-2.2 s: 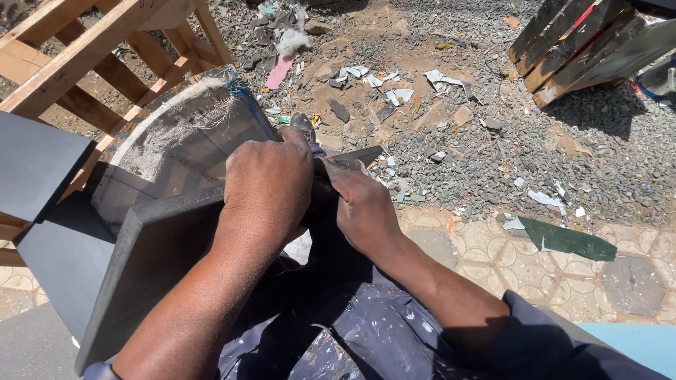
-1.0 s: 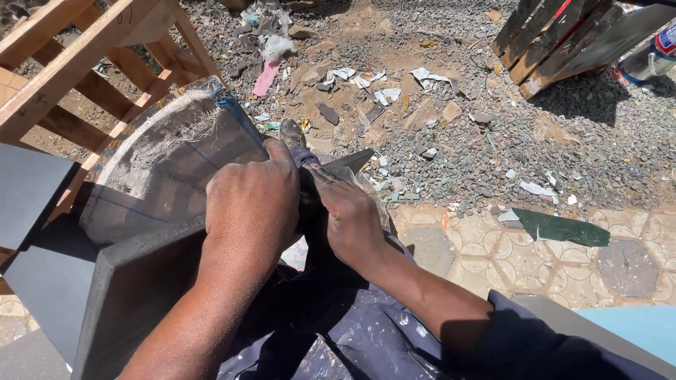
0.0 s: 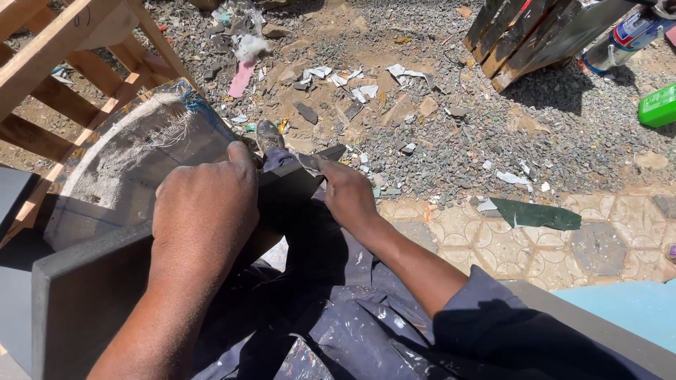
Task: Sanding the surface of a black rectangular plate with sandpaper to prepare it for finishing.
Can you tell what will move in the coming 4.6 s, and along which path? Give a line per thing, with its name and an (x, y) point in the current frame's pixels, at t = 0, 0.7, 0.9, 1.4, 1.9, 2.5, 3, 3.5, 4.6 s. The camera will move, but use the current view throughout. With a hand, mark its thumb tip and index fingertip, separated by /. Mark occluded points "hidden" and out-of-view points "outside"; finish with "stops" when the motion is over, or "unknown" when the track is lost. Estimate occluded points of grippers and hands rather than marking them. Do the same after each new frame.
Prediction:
large black rectangular plate: (146, 274) (144, 267) (141, 265) (148, 265) (147, 249) (153, 250) (149, 235) (152, 247) (179, 252)
folded gray sandpaper: (308, 164) (340, 154) (320, 193) (306, 197) (311, 199) (307, 209) (301, 209) (309, 183) (310, 179)
left hand: (229, 175)/(223, 174) (228, 178)/(223, 190) (232, 180)/(225, 203) (241, 167)/(226, 192) (245, 185)/(239, 196) (241, 193)/(238, 196) (254, 169)/(252, 176) (248, 172)/(248, 182) (270, 184)/(251, 201)
right hand: (327, 184)/(309, 159) (357, 172)/(344, 162) (333, 192)/(338, 194) (314, 194)/(326, 200) (314, 193)/(308, 193) (319, 203)/(302, 200) (308, 203)/(310, 203) (323, 181)/(305, 176) (298, 166)/(297, 160)

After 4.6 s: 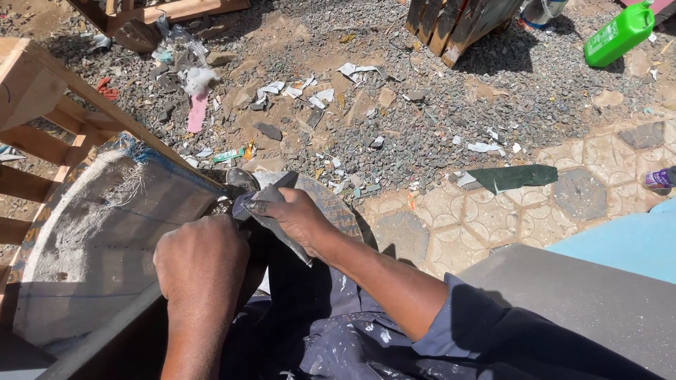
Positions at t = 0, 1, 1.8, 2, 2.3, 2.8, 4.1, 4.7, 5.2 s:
large black rectangular plate: (148, 332) (147, 350) (128, 377) outside outside (134, 360) (122, 371) outside outside
folded gray sandpaper: (277, 216) (273, 201) (274, 197) (282, 189) (266, 208) (280, 197) (265, 211) (277, 210) (331, 200)
left hand: (233, 236)/(217, 257) (249, 200)/(181, 195) (236, 228)/(211, 200) (239, 231)/(220, 201) (239, 235)/(222, 211) (232, 241)/(223, 221) (236, 243)/(219, 219) (236, 234)/(231, 219) (232, 238)/(227, 236)
right hand: (260, 207)/(260, 200) (280, 226)/(263, 205) (295, 205)/(270, 192) (298, 198)/(272, 188) (290, 211)/(265, 204) (297, 206)/(276, 199) (278, 217)/(259, 206) (261, 224)/(249, 209) (314, 176)/(327, 169)

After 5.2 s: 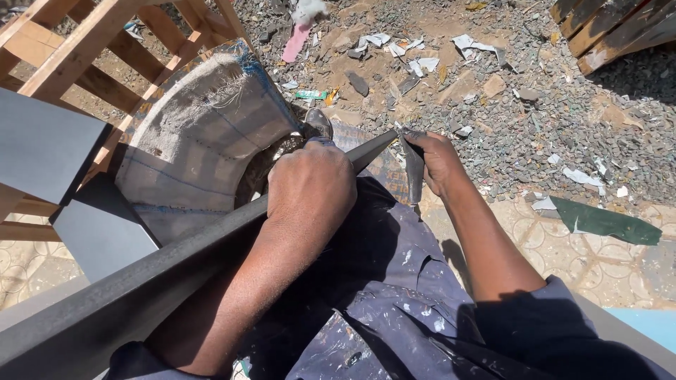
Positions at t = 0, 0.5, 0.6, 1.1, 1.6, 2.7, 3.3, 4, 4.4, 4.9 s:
large black rectangular plate: (180, 269) (179, 272) (180, 271) (185, 268) (196, 270) (213, 261) (231, 249) (205, 261) (192, 274) (204, 267)
folded gray sandpaper: (412, 167) (410, 161) (402, 166) (398, 169) (390, 179) (407, 149) (386, 190) (368, 164) (384, 157) (426, 150)
left hand: (330, 167)/(323, 163) (326, 167)/(319, 172) (327, 168)/(320, 175) (327, 170)/(318, 177) (332, 173)/(325, 180) (335, 172)/(327, 176) stops
right hand: (406, 137)/(418, 134) (397, 136)/(407, 134) (397, 136)/(406, 135) (391, 141)/(410, 133) (377, 146)/(406, 133) (405, 164)/(404, 131) (388, 199)/(383, 188) (403, 184)/(373, 149) (405, 174)/(389, 144) (421, 132)/(425, 129)

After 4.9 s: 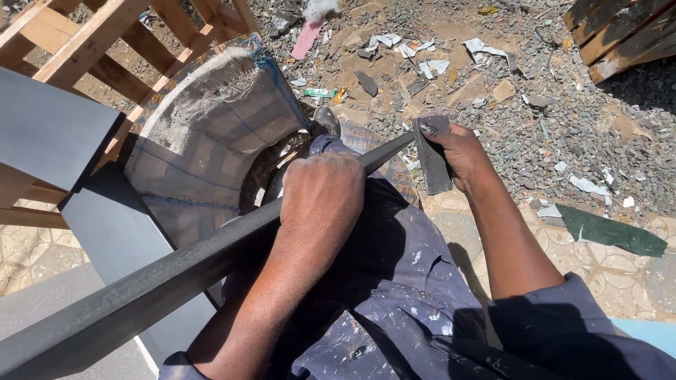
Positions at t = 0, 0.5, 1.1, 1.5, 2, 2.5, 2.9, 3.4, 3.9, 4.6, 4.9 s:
large black rectangular plate: (211, 259) (215, 254) (221, 248) (213, 254) (212, 256) (207, 262) (182, 244) (200, 218) (220, 199) (235, 259) (262, 274)
folded gray sandpaper: (432, 153) (394, 179) (380, 182) (411, 164) (382, 162) (399, 149) (383, 168) (367, 128) (370, 169) (418, 173) (463, 198)
left hand: (341, 171)/(337, 174) (339, 171)/(336, 180) (332, 174)/(330, 190) (345, 166)/(335, 183) (382, 130)/(323, 112) (366, 134)/(310, 130) (263, 182)/(244, 176) (240, 170)/(222, 149) (251, 155)/(248, 119) (232, 275)/(237, 261) (322, 281)/(316, 258)
right hand: (427, 135)/(431, 132) (391, 149)/(393, 152) (375, 151)/(380, 153) (401, 138)/(406, 144) (377, 183)/(356, 169) (401, 166)/(376, 133) (392, 166)/(383, 157) (368, 122)/(367, 126) (375, 167)/(371, 162) (423, 161)/(415, 150) (473, 191)/(462, 182)

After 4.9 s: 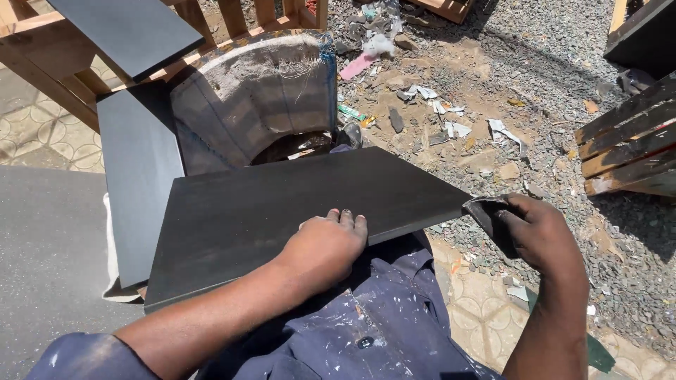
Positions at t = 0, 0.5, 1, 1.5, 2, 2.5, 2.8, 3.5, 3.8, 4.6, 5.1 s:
large black rectangular plate: (290, 216) (309, 206) (305, 198) (305, 198) (305, 198) (305, 198) (305, 198) (305, 198) (318, 214) (334, 207) (328, 192)
folded gray sandpaper: (493, 222) (416, 192) (376, 192) (411, 165) (367, 212) (403, 203) (342, 231) (362, 196) (413, 170) (366, 167) (390, 112)
left hand: (347, 241)/(348, 220) (389, 229)/(383, 194) (355, 200)/(363, 187) (332, 187)/(331, 176) (316, 174)/(314, 166) (312, 162)/(310, 161) (296, 147)/(298, 151) (272, 144)/(267, 149) (293, 163)/(264, 154) (267, 115)/(273, 146) (261, 101)/(273, 143)
right hand: (506, 218)/(497, 209) (442, 188)/(443, 180) (400, 184)/(403, 182) (415, 166)/(427, 166) (360, 232)/(362, 194) (384, 205)/(389, 179) (330, 241)/(326, 209) (353, 200)/(346, 178) (388, 175)/(393, 155) (339, 179)/(343, 159) (361, 121)/(365, 107)

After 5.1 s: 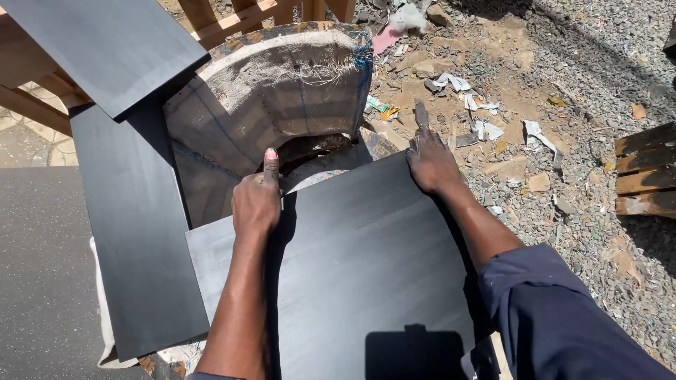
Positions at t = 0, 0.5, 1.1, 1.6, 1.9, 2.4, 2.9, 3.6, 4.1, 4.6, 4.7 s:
large black rectangular plate: (354, 280) (362, 278) (376, 283) (379, 276) (394, 277) (384, 342) outside stops
folded gray sandpaper: (428, 158) (338, 216) (409, 168) (326, 253) (309, 268) (434, 184) (308, 297) (193, 288) (242, 250) (297, 235) (320, 240)
left hand: (271, 151)/(282, 195) (270, 157)/(277, 198) (247, 169)/(258, 170) (260, 166)/(272, 172) (260, 160)/(279, 168) (250, 168)/(272, 169) (305, 205)/(300, 184) (258, 246)/(221, 224) (296, 212)/(262, 195) (314, 209)/(278, 195) (358, 219)/(319, 190)
right hand: (392, 168)/(395, 145) (322, 227)/(318, 199) (357, 179)/(362, 155) (316, 247)/(309, 215) (302, 265)/(301, 231) (399, 186)/(403, 160) (320, 252)/(305, 243) (382, 205)/(377, 193) (384, 195)/(389, 178) (367, 199)/(372, 182) (369, 197)/(373, 179)

